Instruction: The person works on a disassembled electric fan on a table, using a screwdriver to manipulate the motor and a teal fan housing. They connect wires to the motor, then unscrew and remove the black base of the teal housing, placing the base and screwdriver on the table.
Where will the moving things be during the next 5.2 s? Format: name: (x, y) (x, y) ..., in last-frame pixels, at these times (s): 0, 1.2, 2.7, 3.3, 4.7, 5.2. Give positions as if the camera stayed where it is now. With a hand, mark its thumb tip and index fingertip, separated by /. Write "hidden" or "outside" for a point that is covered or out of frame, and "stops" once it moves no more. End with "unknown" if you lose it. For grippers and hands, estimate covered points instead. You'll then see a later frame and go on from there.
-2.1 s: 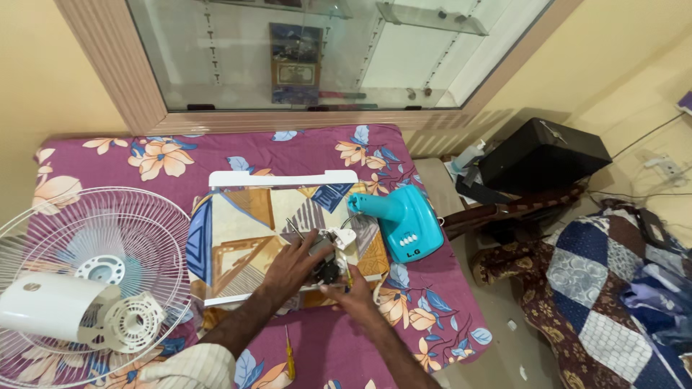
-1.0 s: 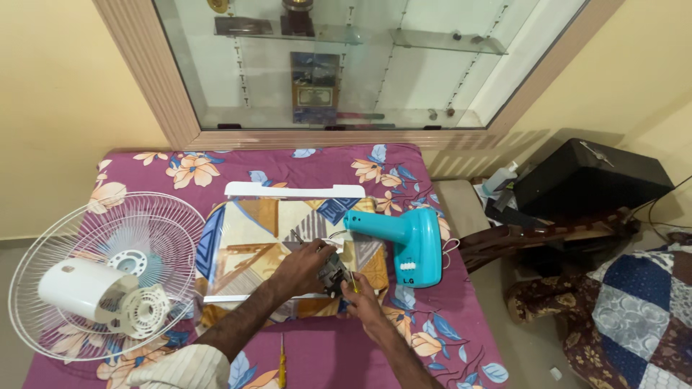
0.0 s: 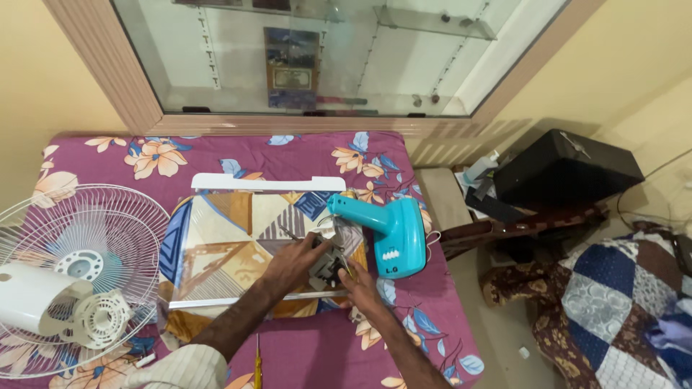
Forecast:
metal fan motor: (325, 265) (317, 269) (285, 245) (284, 249) (288, 247) (292, 248)
yellow-handled screwdriver: (347, 266) (354, 249) (344, 249) (347, 244) (365, 235) (370, 238)
white plastic fan neck joint: (325, 226) (337, 248) (325, 262) (327, 259) (346, 246) (348, 247)
left hand: (305, 271)/(329, 240) (314, 297)/(301, 254) (281, 250)/(287, 257) (284, 256)/(281, 250) (284, 252)/(289, 247) (290, 252)/(289, 247)
right hand: (341, 270)/(348, 258) (342, 253)/(337, 251) (335, 255)/(327, 250) (335, 250)/(330, 243) (356, 242)/(347, 236) (358, 245)/(351, 240)

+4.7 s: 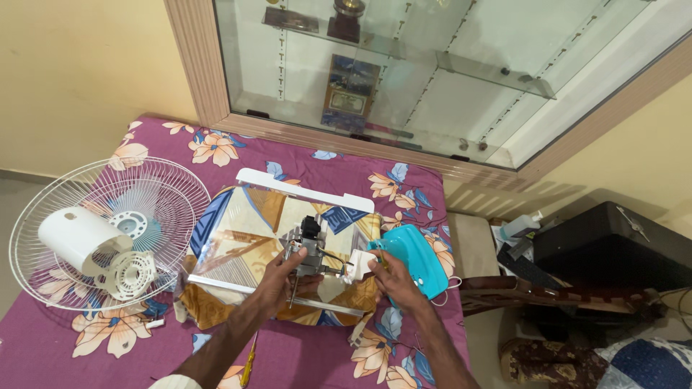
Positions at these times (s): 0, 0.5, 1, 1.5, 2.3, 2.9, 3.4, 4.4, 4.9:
metal fan motor: (307, 251) (310, 252) (308, 257) (291, 249) (306, 282) (305, 272) (302, 267) (304, 264) (306, 261)
yellow-handled screwdriver: (382, 258) (386, 263) (390, 253) (369, 252) (360, 272) (366, 283) (377, 277) (401, 263) (398, 263)
white plastic fan neck joint: (361, 265) (368, 262) (374, 250) (359, 249) (336, 262) (348, 270) (346, 271) (376, 265) (383, 259)
left hand: (302, 254)/(308, 252) (307, 255)/(308, 252) (302, 255)/(309, 258) (301, 270)/(284, 245) (286, 298)/(307, 265) (309, 298)/(300, 254) (311, 295)/(298, 254) (312, 291)/(301, 252) (313, 286)/(297, 249)
right hand: (371, 262)/(364, 255) (373, 266)/(368, 261) (380, 257)/(373, 250) (358, 257)/(358, 247) (356, 283)/(345, 263) (343, 288)/(356, 272) (343, 275)/(349, 258) (380, 265)/(402, 248) (375, 269)/(400, 247)

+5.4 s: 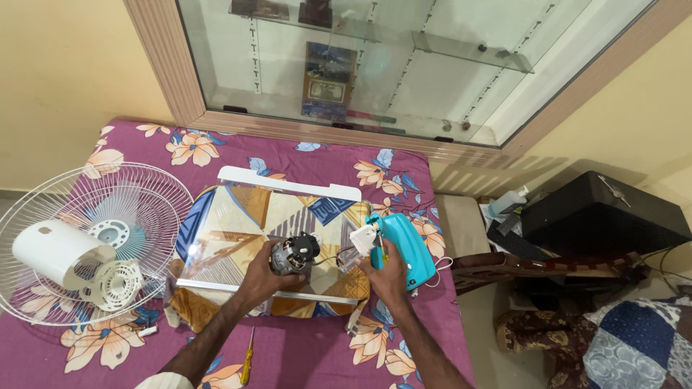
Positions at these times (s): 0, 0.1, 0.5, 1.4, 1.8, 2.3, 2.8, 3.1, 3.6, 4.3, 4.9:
metal fan motor: (293, 255) (293, 255) (292, 252) (293, 251) (294, 252) (309, 255) (284, 252) (272, 251) (257, 251) stops
teal fan base housing: (405, 249) (405, 249) (405, 249) (405, 249) (405, 249) (405, 249) (405, 249) (386, 246) (378, 258) (390, 252) (390, 252)
yellow-handled screwdriver: (383, 247) (381, 247) (384, 247) (379, 245) (386, 248) (388, 250) (406, 239) (363, 213) (347, 234) (333, 260) (287, 257)
white plastic fan neck joint: (363, 239) (362, 239) (362, 236) (359, 234) (361, 235) (369, 236) (284, 244) stops
left hand: (302, 278)/(285, 243) (302, 278)/(285, 244) (301, 275)/(283, 240) (301, 276)/(284, 241) (304, 277)/(287, 241) (315, 279)/(302, 242) (291, 273)/(276, 238) (276, 273)/(264, 238) (259, 275)/(250, 240) (256, 268)/(242, 238) (258, 272)/(245, 237)
right hand: (357, 260)/(379, 240) (354, 257)/(371, 242) (366, 248)/(366, 244) (362, 248)/(364, 242) (373, 246)/(376, 240) (369, 252)/(380, 245) (388, 251)/(403, 231) (359, 245)/(358, 217) (340, 263)/(336, 233) (324, 268)/(334, 254) (298, 261)/(295, 266)

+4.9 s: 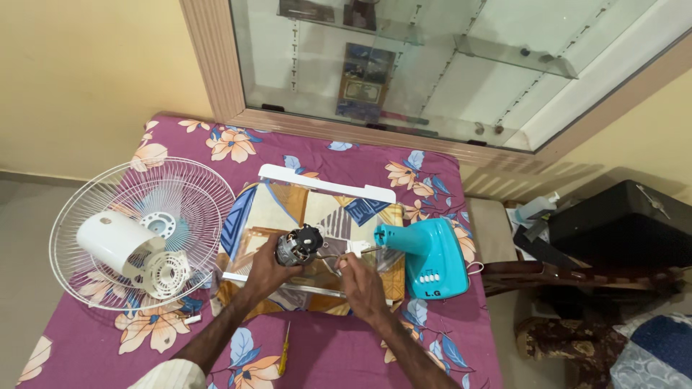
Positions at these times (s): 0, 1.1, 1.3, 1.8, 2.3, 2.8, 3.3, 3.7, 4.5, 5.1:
metal fan motor: (298, 245) (318, 261) stops
yellow-handled screwdriver: (334, 257) (348, 272) (344, 275) (339, 273) stops
left hand: (302, 270)/(290, 236) (295, 263)/(307, 242) (292, 263)/(311, 240) (295, 266)/(316, 244) stops
right hand: (345, 262)/(340, 267) (354, 272)/(351, 273) (350, 273)/(344, 279) (343, 276)/(336, 280) (342, 277)/(338, 281) (340, 279)/(337, 279) (338, 281)/(343, 272) (343, 284)/(337, 282) stops

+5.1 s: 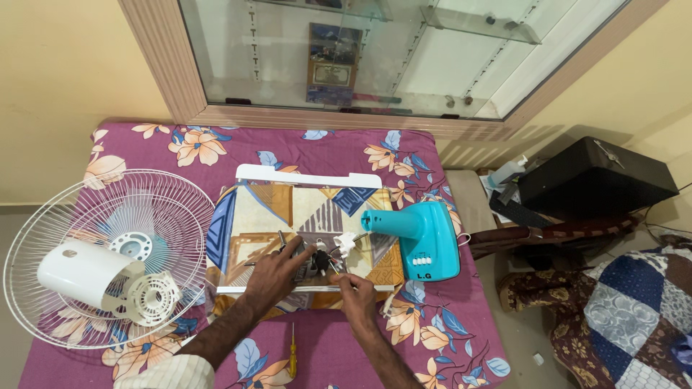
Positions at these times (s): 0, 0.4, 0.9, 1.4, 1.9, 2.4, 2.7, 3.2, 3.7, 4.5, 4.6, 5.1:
right hand: (342, 280)/(336, 278) (335, 280)/(337, 274) (337, 279)/(331, 279) (339, 286)/(340, 270) (335, 278)/(329, 285) (339, 281)/(339, 272) (341, 280)/(333, 279) (333, 275)/(336, 267) (338, 273)/(333, 285) (341, 277)/(334, 276) (338, 279)/(333, 277) (326, 275)/(330, 267)

